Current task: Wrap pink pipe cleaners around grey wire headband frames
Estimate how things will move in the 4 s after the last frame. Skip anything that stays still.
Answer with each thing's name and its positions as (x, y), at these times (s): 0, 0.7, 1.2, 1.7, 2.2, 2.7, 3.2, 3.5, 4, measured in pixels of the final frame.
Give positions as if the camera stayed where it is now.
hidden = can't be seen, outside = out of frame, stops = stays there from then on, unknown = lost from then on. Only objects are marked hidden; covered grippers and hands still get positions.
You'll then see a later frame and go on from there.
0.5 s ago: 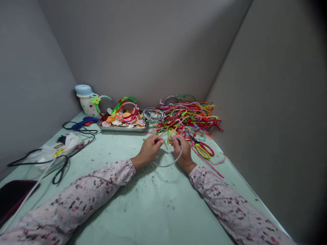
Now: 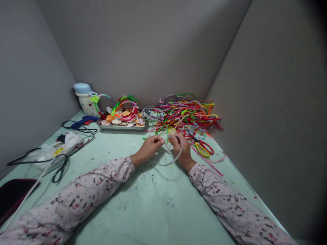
grey wire headband frame: (178, 157) (177, 152) (178, 153) (179, 154) (183, 154) (184, 155) (184, 155) (185, 157) (185, 154)

